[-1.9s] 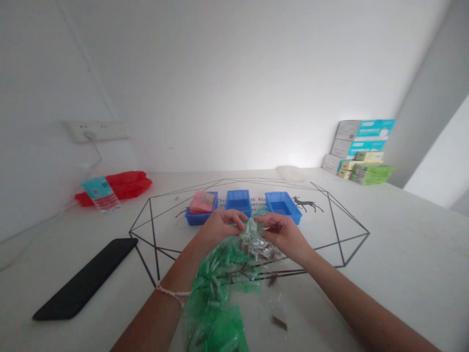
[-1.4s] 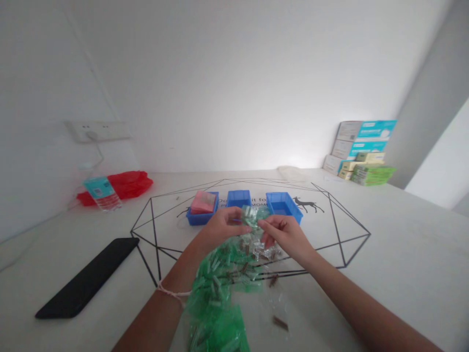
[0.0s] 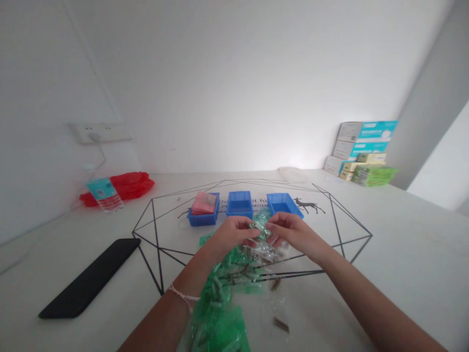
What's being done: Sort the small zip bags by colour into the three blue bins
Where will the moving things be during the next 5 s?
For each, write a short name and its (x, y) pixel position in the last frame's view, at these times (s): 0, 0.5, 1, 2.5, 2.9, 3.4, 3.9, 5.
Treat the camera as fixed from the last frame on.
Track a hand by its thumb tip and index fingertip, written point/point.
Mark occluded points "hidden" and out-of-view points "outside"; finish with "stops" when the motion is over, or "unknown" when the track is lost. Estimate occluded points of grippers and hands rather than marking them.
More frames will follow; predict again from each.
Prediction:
small green zip bag: (262, 229) (233, 200) hidden (232, 200) stops
small green zip bag: hidden hidden hidden hidden (227, 257) (228, 244) (252, 237) (253, 234)
left hand: (264, 230)/(259, 230) (237, 200)/(232, 200) unknown
right hand: (264, 224)/(268, 227) (262, 232)/(265, 233) (264, 231)/(267, 234) (263, 237)/(261, 241) (260, 240)/(259, 244) (260, 238)/(259, 243) (254, 231)/(261, 239) (263, 232)/(256, 228)

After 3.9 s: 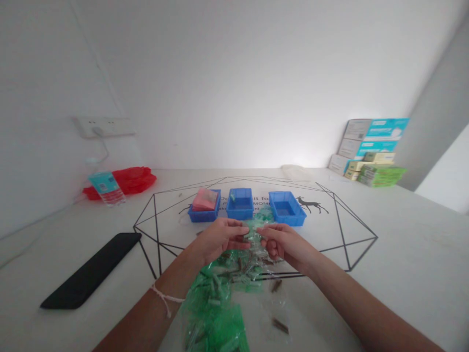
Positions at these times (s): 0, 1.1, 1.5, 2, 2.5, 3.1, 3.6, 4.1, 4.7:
small green zip bag: (252, 236) (254, 232) (248, 224) (225, 194) (234, 198) (242, 201) stops
small clear zip bag: hidden hidden hidden hidden hidden hidden (229, 232) (237, 218) (249, 231)
left hand: (255, 230)/(248, 229) (249, 237)/(250, 225) (250, 218)/(242, 223) (230, 200)/(222, 194) (232, 192)/(235, 188) (234, 194)/(235, 186) (225, 231)/(229, 230) (235, 215)/(230, 214) (251, 223)/(247, 225)
right hand: (255, 229)/(262, 238) (264, 231)/(256, 226) (255, 225)/(260, 238) (258, 228)/(261, 237) (257, 231)/(261, 241) (257, 233)/(260, 243) (254, 234)/(259, 244) (254, 226)/(256, 230) (255, 226)/(258, 233)

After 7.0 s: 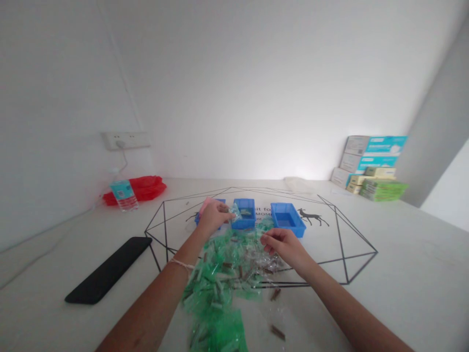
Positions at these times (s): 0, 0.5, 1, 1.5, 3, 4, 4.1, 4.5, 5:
small green zip bag: hidden hidden hidden (245, 243) (257, 240) (254, 238) (254, 237) (242, 217) (237, 204)
left hand: (236, 215)/(230, 209) (239, 201)/(241, 199) (243, 201)/(239, 192) (241, 245)/(237, 239) (257, 239)/(253, 240) (250, 240)/(248, 233) (250, 241)/(250, 232) (237, 219)/(236, 218) (233, 202)/(234, 196)
right hand: (261, 237)/(263, 243) (260, 239)/(264, 246) (260, 240)/(264, 248) (260, 239)/(263, 249) (260, 237)/(266, 242) (257, 245)/(262, 240) (257, 242)/(262, 239) (260, 234)/(261, 234) (256, 239)/(262, 241)

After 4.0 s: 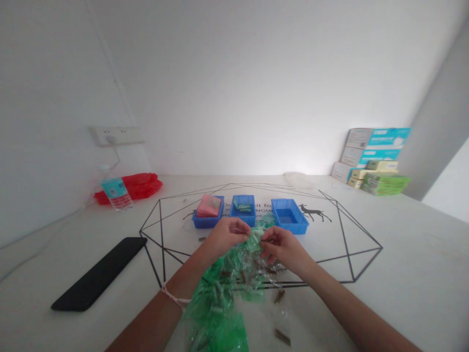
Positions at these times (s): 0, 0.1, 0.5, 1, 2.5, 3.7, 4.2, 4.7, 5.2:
small green zip bag: (255, 238) (255, 238) (242, 216) (236, 201) (244, 206) (244, 206) (244, 206) (244, 206) hidden
small green zip bag: hidden hidden hidden hidden (221, 247) (256, 234) (255, 232) (258, 231) (250, 217)
left hand: (250, 240)/(249, 232) (250, 240)/(250, 231) (237, 217)/(235, 216) (232, 199)/(232, 193) (223, 242)/(226, 241) (255, 227)/(246, 226) (253, 238)/(248, 229) (252, 234)/(252, 225) (249, 220)/(241, 215)
right hand: (258, 245)/(263, 239) (258, 242)/(263, 238) (261, 233)/(262, 233) (257, 239)/(263, 241) (258, 244)/(259, 246) (261, 233)/(264, 234) (262, 237)/(259, 232) (260, 232)/(265, 240) (265, 225)/(264, 237)

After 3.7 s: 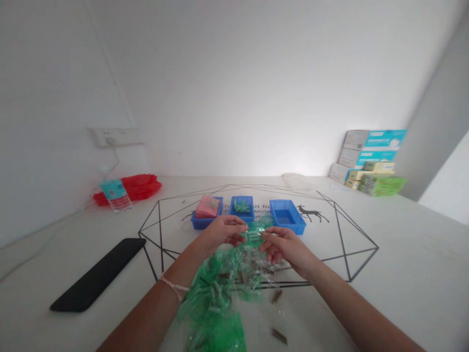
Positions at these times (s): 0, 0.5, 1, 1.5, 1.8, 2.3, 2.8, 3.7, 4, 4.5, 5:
small green zip bag: (254, 235) (253, 232) (255, 231) (247, 218) (226, 198) (240, 206) stops
left hand: (252, 228)/(244, 226) (251, 238)/(245, 229) (250, 234)/(249, 226) (247, 221)/(239, 216) (224, 200)/(223, 192) (233, 207)/(234, 205) (241, 223)/(242, 225) (243, 230)/(246, 233) (244, 231)/(247, 234) (254, 225)/(251, 225) (254, 241)/(249, 229)
right hand: (259, 233)/(261, 234) (260, 238)/(257, 233) (258, 232)/(263, 241) (262, 226)/(261, 238) (264, 229)/(261, 237) (266, 227)/(264, 235) (278, 230)/(273, 230) (268, 228)/(265, 232) (264, 234)/(266, 236) (260, 225)/(266, 231) (259, 237)/(259, 243)

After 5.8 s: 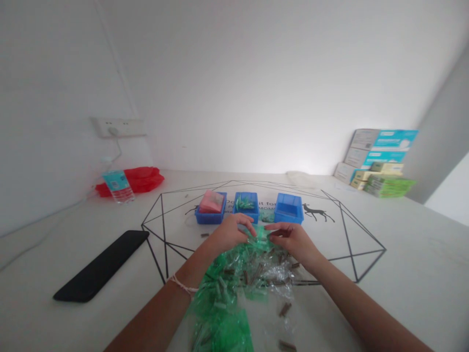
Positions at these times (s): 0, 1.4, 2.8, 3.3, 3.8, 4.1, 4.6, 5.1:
small green zip bag: (260, 235) (236, 202) (249, 204) (249, 204) (249, 204) (249, 204) (249, 204) hidden
small green zip bag: hidden (255, 237) (271, 218) (267, 235) (266, 230) (265, 231) (263, 235) (244, 211)
left hand: (250, 242)/(255, 236) (232, 199)/(231, 200) (262, 221)/(260, 223) (266, 233)/(262, 233) (263, 233)/(257, 224) (261, 230)/(259, 223) (257, 236)/(260, 229) (242, 205)/(240, 210)
right hand: (269, 238)/(265, 230) (269, 230)/(267, 233) (279, 216)/(279, 213) (270, 231)/(274, 240) (270, 224)/(273, 232) (271, 225)/(270, 227) (272, 234)/(267, 232) (269, 228)/(268, 230)

